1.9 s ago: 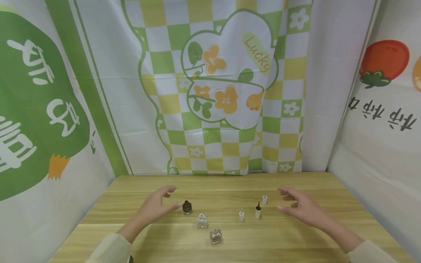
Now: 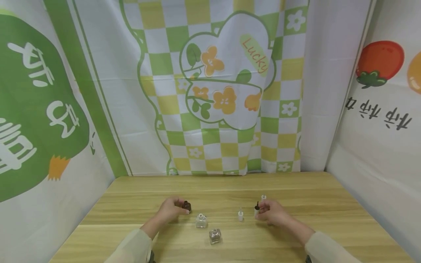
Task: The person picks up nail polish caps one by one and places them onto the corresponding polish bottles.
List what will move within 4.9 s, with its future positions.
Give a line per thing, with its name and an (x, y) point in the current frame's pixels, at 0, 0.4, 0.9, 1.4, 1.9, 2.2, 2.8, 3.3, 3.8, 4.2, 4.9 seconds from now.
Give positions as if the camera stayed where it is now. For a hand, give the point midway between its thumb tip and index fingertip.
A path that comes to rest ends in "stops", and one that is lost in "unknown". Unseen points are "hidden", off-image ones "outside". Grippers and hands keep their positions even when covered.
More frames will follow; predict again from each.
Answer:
dark brown nail polish bottle: (187, 207) (187, 207) (187, 207) (187, 205) (186, 199) (188, 196) (199, 197) (214, 203) (221, 208) (223, 209) (226, 212)
white cap with dark brush: (257, 213) (257, 212) (257, 212) (259, 209) (262, 201) (262, 196) (259, 195) (256, 197) (253, 199) (253, 201) (252, 202)
left hand: (182, 206) (182, 207) (182, 206) (182, 205) (181, 200) (183, 196) (195, 197) (210, 204) (216, 208) (219, 209) (222, 212)
right hand: (250, 210) (249, 210) (249, 210) (252, 207) (254, 200) (254, 197) (251, 196) (247, 197) (244, 200) (243, 202) (241, 204)

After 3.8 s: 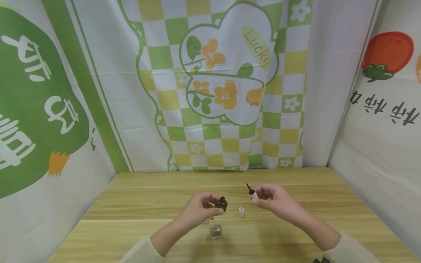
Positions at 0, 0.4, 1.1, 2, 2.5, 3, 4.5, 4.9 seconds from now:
dark brown nail polish bottle: (222, 205) (224, 206) (227, 209) (228, 211) (230, 213) (231, 214) stops
white cap with dark brush: (254, 196) (254, 198) (253, 200) (252, 202) (249, 204) (246, 202) (239, 202) (239, 202)
left hand: (217, 205) (220, 206) (223, 209) (224, 211) (225, 213) (226, 214) stops
right hand: (245, 197) (244, 199) (242, 201) (242, 204) (239, 206) (235, 205) (229, 207) (228, 202)

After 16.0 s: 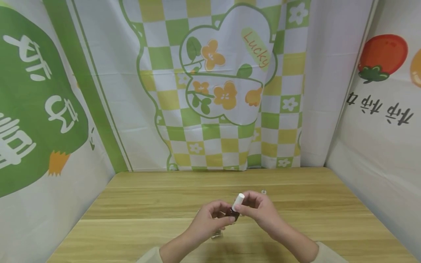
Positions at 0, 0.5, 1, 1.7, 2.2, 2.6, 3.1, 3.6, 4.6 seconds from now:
dark brown nail polish bottle: (234, 214) (236, 213) (243, 213) (265, 211) (279, 209) (286, 205) (293, 203) (295, 205) (293, 210)
white cap with dark brush: (239, 201) (240, 200) (247, 199) (268, 197) (282, 196) (289, 193) (296, 192) (298, 194) (296, 200)
left hand: (229, 213) (231, 211) (238, 211) (258, 208) (272, 208) (279, 204) (285, 201) (287, 203) (285, 208)
right hand: (229, 203) (232, 201) (239, 201) (258, 198) (272, 197) (279, 194) (286, 193) (288, 195) (285, 199)

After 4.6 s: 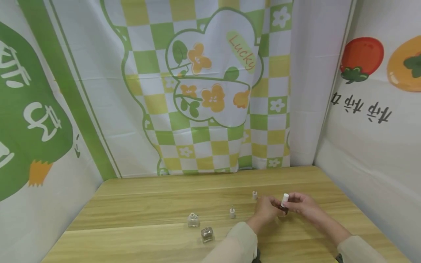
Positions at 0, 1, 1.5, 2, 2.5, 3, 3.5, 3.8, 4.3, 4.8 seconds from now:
left hand: (276, 208) (275, 209) (275, 209) (275, 210) (273, 205) (272, 197) (255, 190) (237, 189) (214, 202) (205, 213)
right hand: (276, 199) (274, 200) (274, 201) (274, 202) (278, 199) (285, 186) (282, 179) (267, 182) (254, 186) (251, 190)

